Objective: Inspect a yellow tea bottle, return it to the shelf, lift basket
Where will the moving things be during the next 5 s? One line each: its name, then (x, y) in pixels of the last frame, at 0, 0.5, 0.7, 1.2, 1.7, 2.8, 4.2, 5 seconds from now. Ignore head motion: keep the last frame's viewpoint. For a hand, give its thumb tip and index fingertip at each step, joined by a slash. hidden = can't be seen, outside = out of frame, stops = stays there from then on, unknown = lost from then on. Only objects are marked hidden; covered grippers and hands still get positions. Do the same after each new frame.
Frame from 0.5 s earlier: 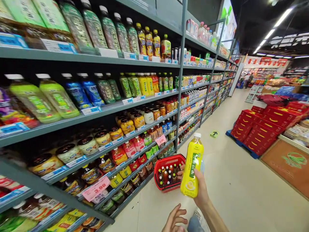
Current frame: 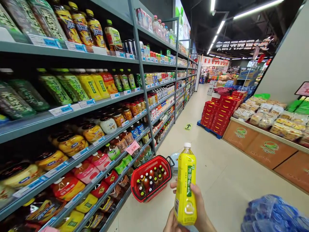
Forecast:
yellow tea bottle with white cap: (186, 186) (168, 189) (167, 190) (173, 192) (171, 197) (178, 189) (177, 197) (171, 200)
right hand: (191, 183)/(177, 182) (175, 183)/(159, 192) (172, 183)/(158, 192) (176, 194)/(167, 195) (173, 199)/(164, 202) (183, 194)/(177, 190) (177, 191)/(177, 186) (170, 193)/(172, 178)

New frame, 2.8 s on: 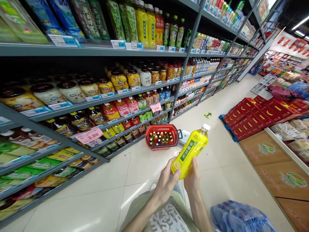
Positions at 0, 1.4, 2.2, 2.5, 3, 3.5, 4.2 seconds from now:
yellow tea bottle with white cap: (190, 152) (186, 157) (180, 156) (176, 157) (177, 157) (175, 158) (175, 160)
left hand: (181, 169)/(181, 157) (180, 167)/(185, 164) (176, 162)/(180, 158) (176, 164)/(177, 161) (181, 167)/(178, 164) (172, 162)/(177, 160) (171, 164)/(176, 161)
right hand: (193, 157)/(187, 153) (189, 153)/(188, 150) (183, 151)/(185, 142) (178, 150)/(182, 142) (179, 150)/(185, 143) (182, 149)/(183, 143) (179, 150)/(182, 146)

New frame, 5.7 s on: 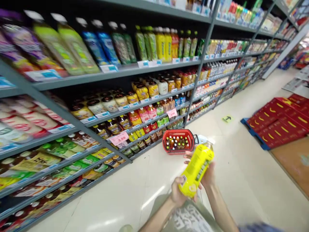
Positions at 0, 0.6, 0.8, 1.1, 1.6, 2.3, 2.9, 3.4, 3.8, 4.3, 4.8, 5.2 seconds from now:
yellow tea bottle with white cap: (196, 169) (191, 165) (191, 164) (192, 164) (194, 168) (190, 165) (191, 165) (191, 167) (195, 168) (198, 167) (198, 169) (194, 167)
left hand: (183, 179)/(196, 180) (179, 170)/(195, 180) (178, 169)/(194, 176) (179, 167)/(193, 176) (184, 171)/(189, 167) (186, 170)/(190, 168) (188, 170)/(191, 165) (189, 171)/(192, 167) (190, 171)/(192, 168) (199, 186)/(193, 171) (198, 189)/(192, 174) (198, 185)/(192, 171)
right hand: (215, 163)/(194, 150) (194, 162)/(189, 154) (193, 161)/(188, 154) (194, 163)/(189, 153) (193, 163)/(190, 156) (188, 159)/(189, 155) (182, 164)/(185, 157) (184, 166)/(189, 157) (188, 162)/(194, 157) (191, 164)/(195, 159) (190, 167)/(195, 162) (194, 166)/(196, 157)

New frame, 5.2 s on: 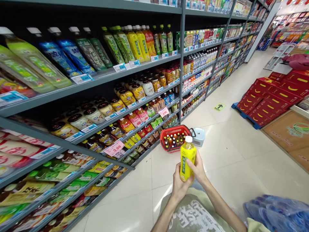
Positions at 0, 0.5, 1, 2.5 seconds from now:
yellow tea bottle with white cap: (187, 160) (183, 167) (180, 167) (183, 163)
left hand: (193, 175)/(187, 164) (177, 176)/(190, 178) (173, 174)/(187, 177) (179, 169)/(182, 167)
right hand: (186, 159)/(188, 150) (185, 159)/(180, 155) (176, 164)/(177, 161) (178, 156)/(182, 150)

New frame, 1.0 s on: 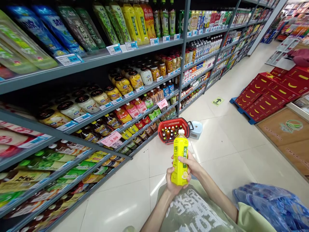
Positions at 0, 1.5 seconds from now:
left hand: (174, 166)/(187, 169) (179, 161)/(181, 160)
right hand: (178, 157)/(177, 154) (179, 148)/(182, 143)

